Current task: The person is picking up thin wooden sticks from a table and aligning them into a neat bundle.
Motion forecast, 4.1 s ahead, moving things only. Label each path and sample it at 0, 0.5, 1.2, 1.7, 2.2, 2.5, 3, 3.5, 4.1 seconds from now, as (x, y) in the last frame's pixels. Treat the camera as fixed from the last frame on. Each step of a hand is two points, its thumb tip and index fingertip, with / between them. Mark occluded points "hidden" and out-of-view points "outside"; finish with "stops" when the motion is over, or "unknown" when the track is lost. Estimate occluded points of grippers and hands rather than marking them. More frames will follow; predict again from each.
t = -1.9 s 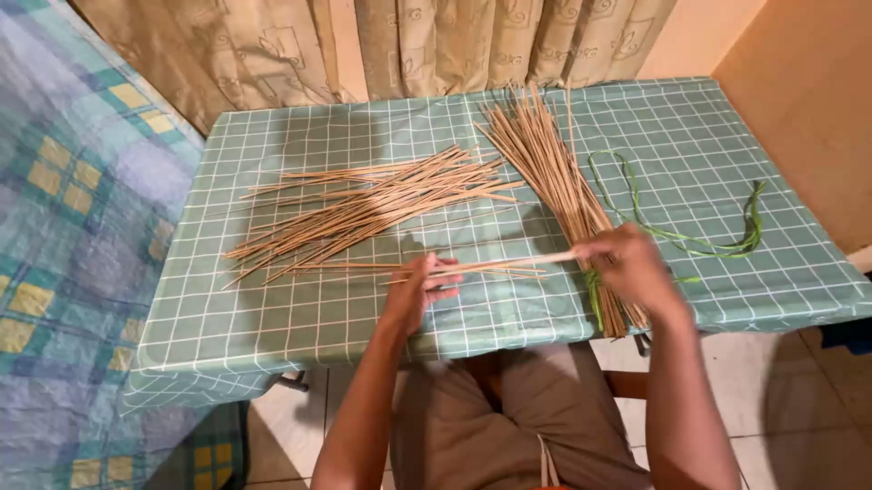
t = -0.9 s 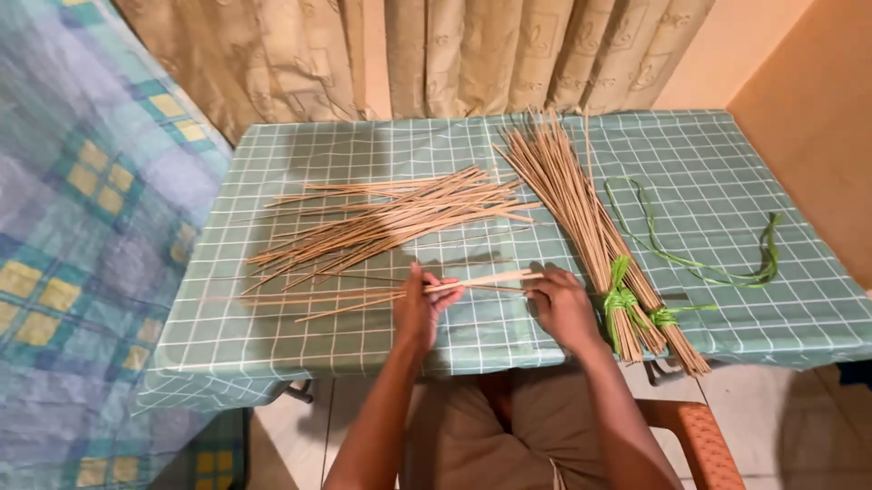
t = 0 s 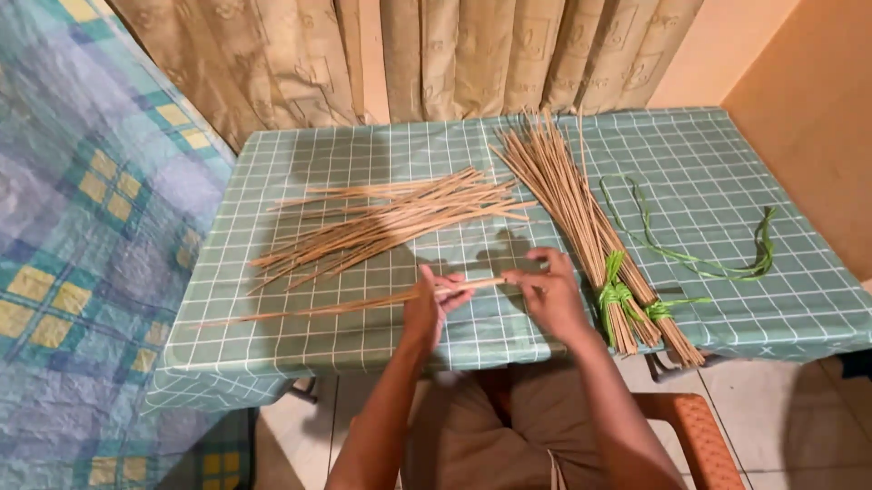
thin wooden stick: hidden hidden hidden hidden hidden (423, 217) (441, 194) hidden hidden
left hand: (421, 266)/(454, 287) (420, 264)/(453, 280) (426, 266)/(448, 261) (427, 265)/(458, 278) (417, 263)/(453, 286) (422, 263)/(455, 274) (423, 262)/(448, 263) (419, 264)/(448, 282) (419, 266)/(448, 281)
right hand: (521, 282)/(507, 280) (527, 276)/(523, 266) (512, 245)/(501, 243) (513, 282)/(500, 281) (516, 259)/(510, 255) (509, 221)/(490, 199) (521, 225)/(510, 217) (485, 277)/(497, 260) (505, 281)/(511, 258)

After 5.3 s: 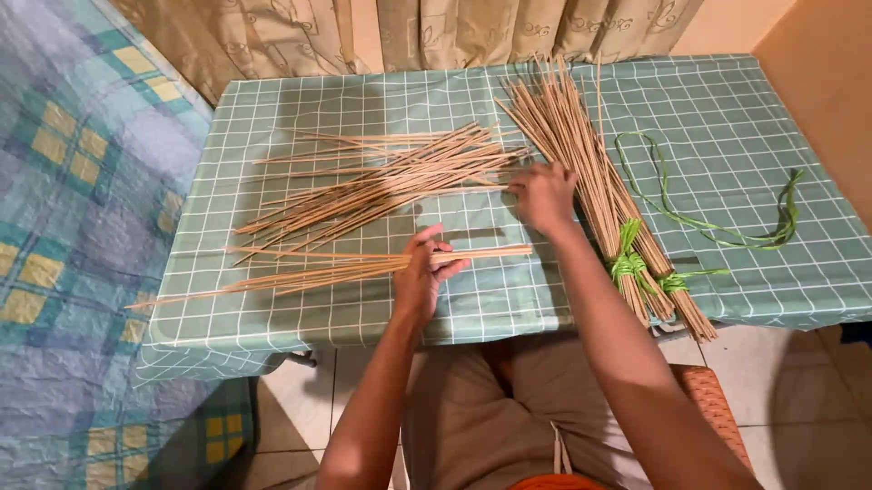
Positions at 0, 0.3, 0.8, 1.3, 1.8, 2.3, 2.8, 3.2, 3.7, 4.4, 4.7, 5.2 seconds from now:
untied bundle of thin wooden sticks: (381, 265) (382, 266) (389, 266) (385, 264) (384, 262) (380, 264) (356, 265) (365, 263) (390, 264) stops
thin wooden stick: hidden hidden hidden hidden hidden (431, 206) (496, 193) (622, 181) hidden hidden hidden hidden
left hand: (430, 244)/(438, 228) (430, 242)/(438, 225) (432, 237)/(452, 255) (415, 236)/(429, 239) (423, 234)/(443, 252) (420, 234)/(440, 243) (393, 231)/(403, 221) (405, 233)/(418, 226) (437, 239)/(449, 232) (425, 237)/(446, 258) (434, 237)/(455, 254) (442, 240)/(457, 250)
right hand: (519, 192)/(512, 187) (542, 200)/(532, 199) (534, 245)/(527, 238) (540, 244)/(527, 228) (520, 195)/(515, 187) (542, 213)/(532, 202) (612, 184)/(596, 178) (752, 155)/(732, 145) (537, 249)/(523, 246) (543, 242)/(548, 234) (555, 256)/(541, 234) (547, 250)/(542, 244)

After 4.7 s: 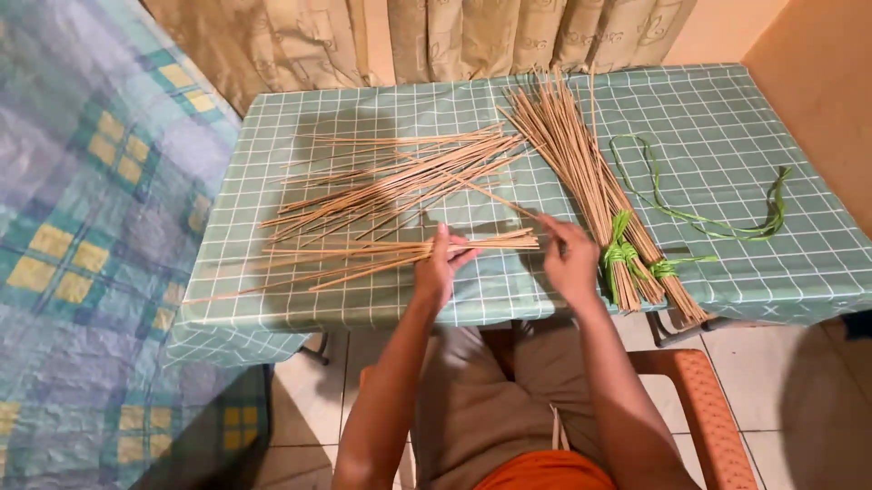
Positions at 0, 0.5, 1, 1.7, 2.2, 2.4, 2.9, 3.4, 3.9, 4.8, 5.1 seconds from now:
untied bundle of thin wooden sticks: (403, 253) (404, 252) (400, 249) (483, 221) (471, 176) (478, 169) (502, 156) (475, 179) (469, 186) (470, 202) (466, 194)
long thin wooden stick: (477, 189) (481, 195) (589, 196) (528, 227) hidden hidden hidden hidden hidden hidden hidden
thin wooden stick: hidden hidden hidden hidden hidden hidden hidden hidden (458, 189) (502, 185) (493, 198)
left hand: (440, 225)/(460, 242) (447, 227)/(462, 238) (442, 226)/(461, 226) (505, 217)/(522, 229) (477, 178)/(504, 201) (468, 162)/(495, 185) (499, 180)/(528, 184) (473, 222)/(491, 224) (465, 223)/(488, 223) (467, 224)/(482, 240) (466, 225)/(482, 236)
right hand: (551, 241)/(537, 220) (544, 238)/(540, 233) (694, 209)/(696, 216) (536, 289)/(533, 296) (538, 304)/(540, 273) (535, 313)/(534, 276) (526, 308)/(527, 285) (533, 238)/(530, 226) (497, 181)/(490, 182) (487, 224)/(491, 216) (481, 234)/(484, 227)

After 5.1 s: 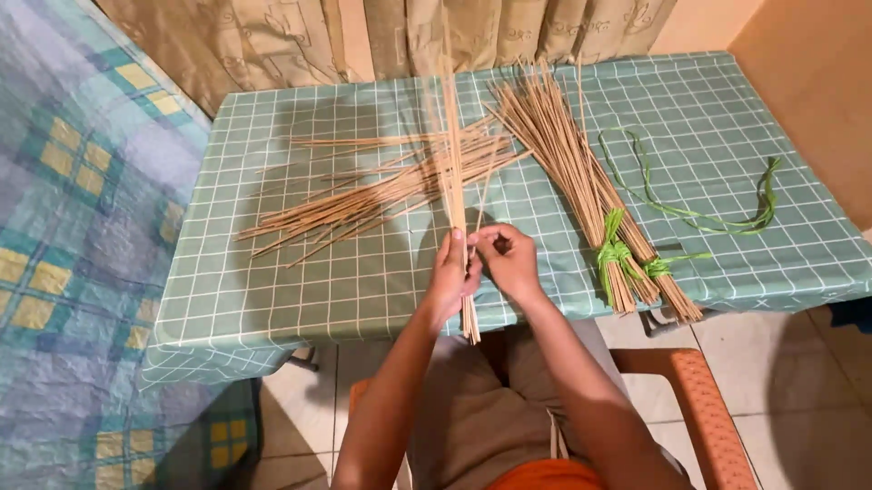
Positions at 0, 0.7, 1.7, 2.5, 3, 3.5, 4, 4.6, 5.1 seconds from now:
untied bundle of thin wooden sticks: (455, 197) (429, 210) (429, 208) (427, 209) (453, 192) (462, 183) (460, 180) (463, 189) (459, 200)
thin wooden stick: (433, 200) (433, 200) (433, 200) (433, 200) (433, 200) (433, 200) (537, 141) (573, 177) (485, 210)
left hand: (456, 230)/(473, 241) (434, 230)/(454, 240) (433, 230)/(454, 240) (423, 225)/(451, 232) (456, 229)/(470, 236) (459, 220)/(476, 246) (460, 230)/(482, 229) (463, 234)/(477, 241) (460, 235)/(472, 243)
right hand: (473, 239)/(475, 232) (483, 345)/(459, 257) (483, 349)/(455, 263) (472, 337)/(455, 263) (476, 308)/(463, 257) (477, 191)/(482, 189) (545, 149)/(535, 146) (570, 196)/(573, 160) (478, 245)/(491, 224)

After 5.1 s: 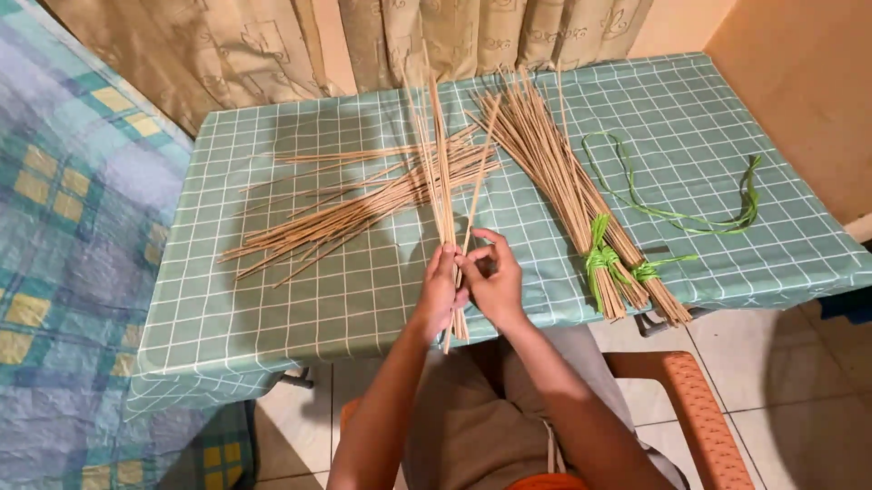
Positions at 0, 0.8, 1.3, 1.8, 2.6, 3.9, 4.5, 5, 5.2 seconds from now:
untied bundle of thin wooden sticks: (444, 211) (452, 204) (453, 205) (444, 200) (422, 205) (427, 209) (438, 200) (425, 177) (432, 163)
long thin wooden stick: hidden hidden (386, 214) (442, 242) (570, 254) (450, 246) (452, 247) hidden hidden
left hand: (447, 246)/(460, 253) (447, 240)/(472, 248) (447, 238)/(472, 249) (440, 238)/(466, 250) (434, 242)/(455, 236) (460, 245)/(458, 246) (458, 241)/(468, 267) (435, 202)/(455, 225) (442, 187)/(462, 212)
right hand: (465, 256)/(477, 234) (480, 188)/(469, 183) (482, 203)/(476, 197) (565, 265)/(553, 248) (680, 278)/(649, 262) (481, 299)/(474, 290) (466, 299)/(472, 300) (491, 363)/(488, 312) (491, 340)/(496, 308)

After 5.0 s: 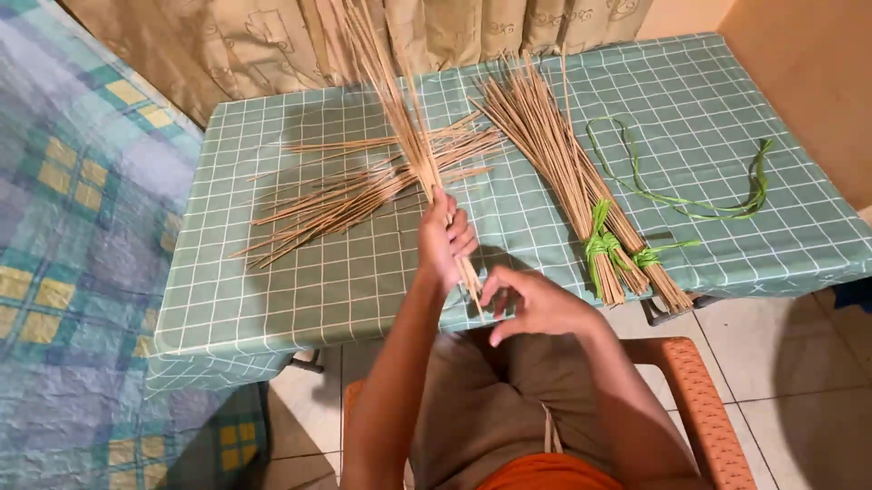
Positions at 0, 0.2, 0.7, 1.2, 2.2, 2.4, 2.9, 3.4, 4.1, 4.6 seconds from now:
untied bundle of thin wooden sticks: (424, 163) (429, 149) (452, 165) (430, 176) (434, 174) (435, 173) (440, 172) (451, 176) (455, 177) (435, 175)
thin wooden stick: hidden hidden hidden (377, 203) (491, 248) (540, 233) (557, 208) (491, 200) (462, 216) hidden
left hand: (433, 188)/(453, 211) (440, 173)/(460, 197) (450, 216)/(476, 240) (440, 225)/(459, 246) (441, 224)/(459, 251) (442, 224)/(459, 254) (445, 223)/(463, 253) (447, 226)/(482, 247) (475, 229)/(481, 258) (465, 225)/(472, 254)
right hand: (489, 345)/(486, 297) (489, 324)/(494, 292) (490, 308)/(498, 292) (471, 175)/(463, 175) (605, 271)/(600, 270) (666, 256)/(656, 259) (658, 270)/(656, 250) (497, 270)/(494, 261) (474, 285)/(475, 281) (482, 339)/(493, 287)

